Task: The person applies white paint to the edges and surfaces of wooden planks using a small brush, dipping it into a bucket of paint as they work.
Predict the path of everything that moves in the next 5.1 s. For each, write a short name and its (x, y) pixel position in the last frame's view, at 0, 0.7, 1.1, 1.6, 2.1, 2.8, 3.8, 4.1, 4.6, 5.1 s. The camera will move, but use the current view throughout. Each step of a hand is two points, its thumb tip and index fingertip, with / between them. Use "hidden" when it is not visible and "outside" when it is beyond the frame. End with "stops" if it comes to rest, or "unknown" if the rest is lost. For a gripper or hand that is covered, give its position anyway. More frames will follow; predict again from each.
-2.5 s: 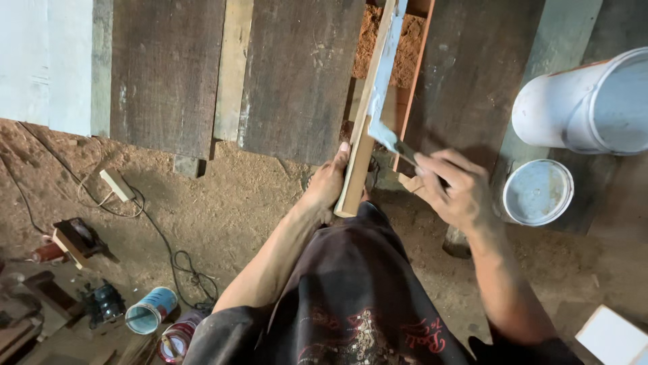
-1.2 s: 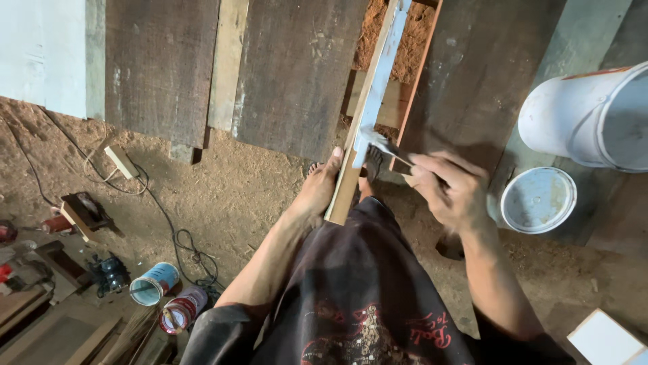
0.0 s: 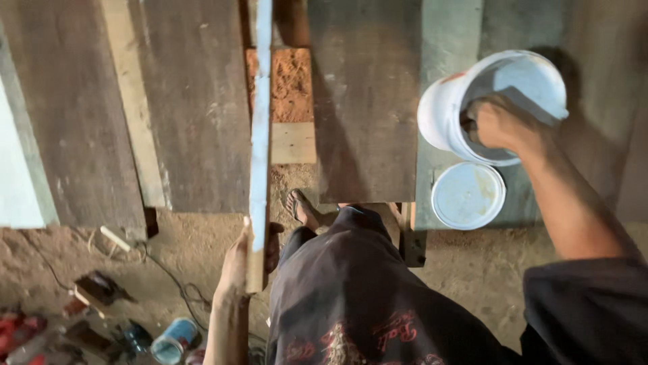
small paint brush: (468, 122) (512, 124) (539, 121) (289, 77) (302, 62) (292, 214) (481, 115) (479, 106) (494, 109) (510, 112)
narrow gray-green plank: (261, 127) (264, 134) (259, 135) (263, 133) (269, 128) (274, 134) (259, 127) (264, 133) (267, 129) (263, 133)
left hand: (245, 221)/(285, 237) (257, 219)/(280, 233) (252, 225)/(266, 243) (257, 223)/(278, 244) (262, 218)/(283, 236) (260, 224)/(280, 236) (244, 219)/(278, 237) (251, 218)/(282, 243) (257, 219)/(290, 231) (252, 218)/(282, 237)
right hand: (468, 138)/(466, 127) (531, 123)/(530, 138) (594, 143)/(569, 129) (308, 84)/(304, 83) (322, 67)/(319, 67) (311, 218)/(304, 217) (498, 131)/(498, 128) (479, 130)/(480, 127) (491, 137)/(490, 130) (538, 114)/(526, 129)

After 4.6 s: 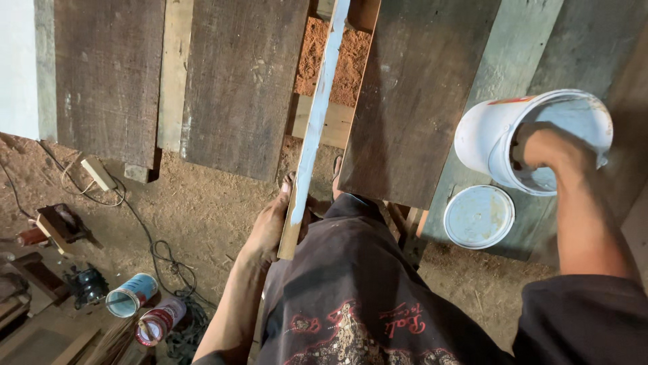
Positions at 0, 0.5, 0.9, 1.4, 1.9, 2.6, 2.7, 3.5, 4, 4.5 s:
small paint brush: (533, 143) (548, 149) (509, 200) (324, 227) (339, 203) (333, 258) (335, 265) (358, 241) (344, 169) (345, 221)
narrow gray-green plank: (319, 101) (316, 104) (313, 107) (308, 119) (312, 116) (320, 117) (320, 117) (315, 114) stops
left hand: (285, 189)/(313, 210) (281, 186)/(305, 212) (280, 185)/(293, 194) (284, 183)/(302, 203) (289, 183)/(306, 206) (294, 180)/(309, 204) (293, 184)/(318, 190) (291, 182)/(310, 206) (299, 180)/(317, 205) (289, 194)/(303, 202)
right hand: (521, 169)/(520, 162) (575, 158)/(559, 169) (534, 224)/(525, 210) (342, 243)/(335, 232) (365, 217)/(350, 209) (352, 272)/(343, 265) (357, 274)/(354, 272) (375, 255)/(371, 246) (365, 184)/(357, 175) (365, 218)/(345, 220)

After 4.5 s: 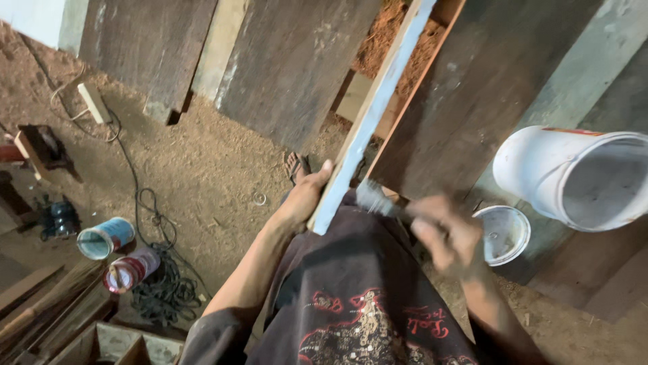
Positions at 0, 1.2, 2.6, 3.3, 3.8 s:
small paint brush: (398, 211) (415, 71) outside outside outside
narrow gray-green plank: (382, 91) (376, 98) (373, 101) (372, 102) (372, 107)
left hand: (332, 171)/(337, 182) (316, 194)/(317, 211) (303, 196)/(296, 216) stops
right hand: (420, 213)/(399, 211) (427, 88)/(430, 81) outside (493, 10)/(481, 9) outside

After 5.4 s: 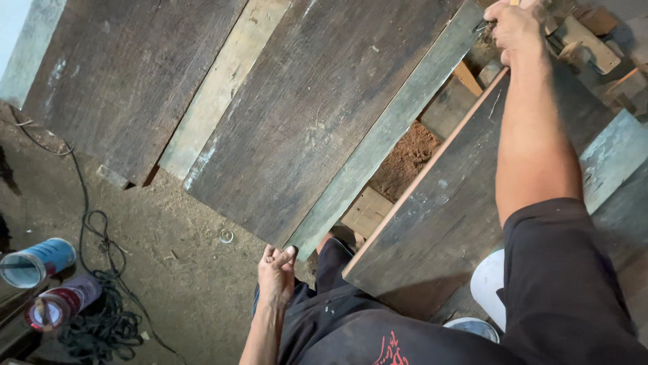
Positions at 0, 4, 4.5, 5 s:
small paint brush: (514, 3) hidden (488, 191) (481, 320)
narrow gray-green plank: (388, 132) (424, 138) (400, 150) (402, 153)
wide dark brown plank: (466, 193) (446, 176) (431, 188) (431, 188)
left hand: (292, 255)/(271, 264) (308, 266)/(310, 279) (304, 261)/(304, 257) (292, 265)/(293, 263)
right hand: (483, 11)/(492, 17) (544, 95)/(544, 82) (477, 210)/(476, 199) (473, 323)/(492, 320)

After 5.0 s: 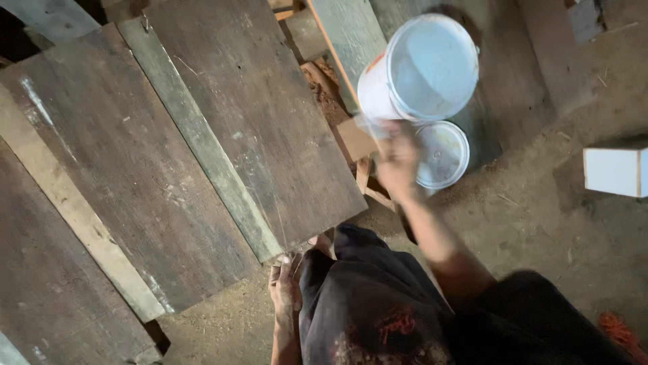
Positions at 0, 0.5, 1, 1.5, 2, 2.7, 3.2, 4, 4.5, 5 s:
small paint brush: (379, 140) (471, 141) (553, 108) (568, 64) (563, 5) (608, 3) (511, 50) (522, 57) (580, 19) (627, 14)
narrow gray-green plank: (199, 140) (239, 191) stops
weathered blue-gray plank: (356, 51) (356, 51) (356, 51) (356, 51) (356, 51) (356, 51) (356, 51) (356, 51) (356, 51) (364, 109)
white paint bucket: (420, 71) (420, 71) (411, 77) (404, 80) (464, 52) (549, 33) (550, 34) (555, 31) stops
round white bucket lid: (438, 155) (433, 160) (505, 116) (556, 81) (567, 86) stops
left hand: (286, 265)/(287, 263) (313, 276)/(322, 279) (406, 117)/(391, 117) (408, 116)/(389, 118) (458, 98)/(433, 87) (547, 59)/(515, 68) (542, 62)/(528, 77) (543, 63)/(534, 77) (526, 92)/(524, 94) (398, 177)/(388, 187)
right hand: (381, 147)/(379, 131) (463, 151)/(472, 169) (534, 120)/(533, 126) (546, 90)/(558, 85) (538, 29)/(530, 40) (646, 25)/(625, 7) (537, 60)/(539, 64) (551, 61)/(557, 68) (608, 1)/(586, 20) outside

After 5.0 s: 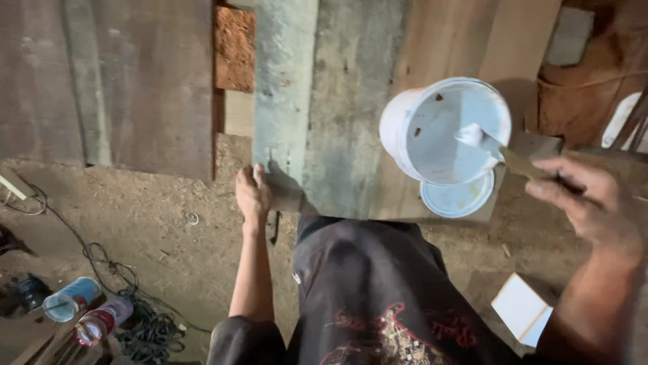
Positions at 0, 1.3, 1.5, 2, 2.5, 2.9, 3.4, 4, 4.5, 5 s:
small paint brush: (514, 162) outside outside (277, 0) (280, 4) (251, 30) (264, 15) (261, 62) (252, 70) (262, 92)
weathered blue-gray plank: (283, 91) (248, 136) (245, 132) (252, 128) (253, 130) stops
left hand: (259, 171)/(256, 175) (217, 236)/(243, 240) (216, 236)/(244, 249) (215, 236)/(235, 245) (214, 237)/(235, 248) (214, 236)/(233, 246) stops
right hand: (534, 190)/(531, 178) (286, 1)/(285, 12) outside/(283, 1) (287, 11)/(291, 1) (296, 8)/(294, 17) (257, 48)/(260, 36) (280, 16)/(279, 23) (273, 68)/(281, 83) (260, 82)/(264, 83) (274, 103)/(275, 98)

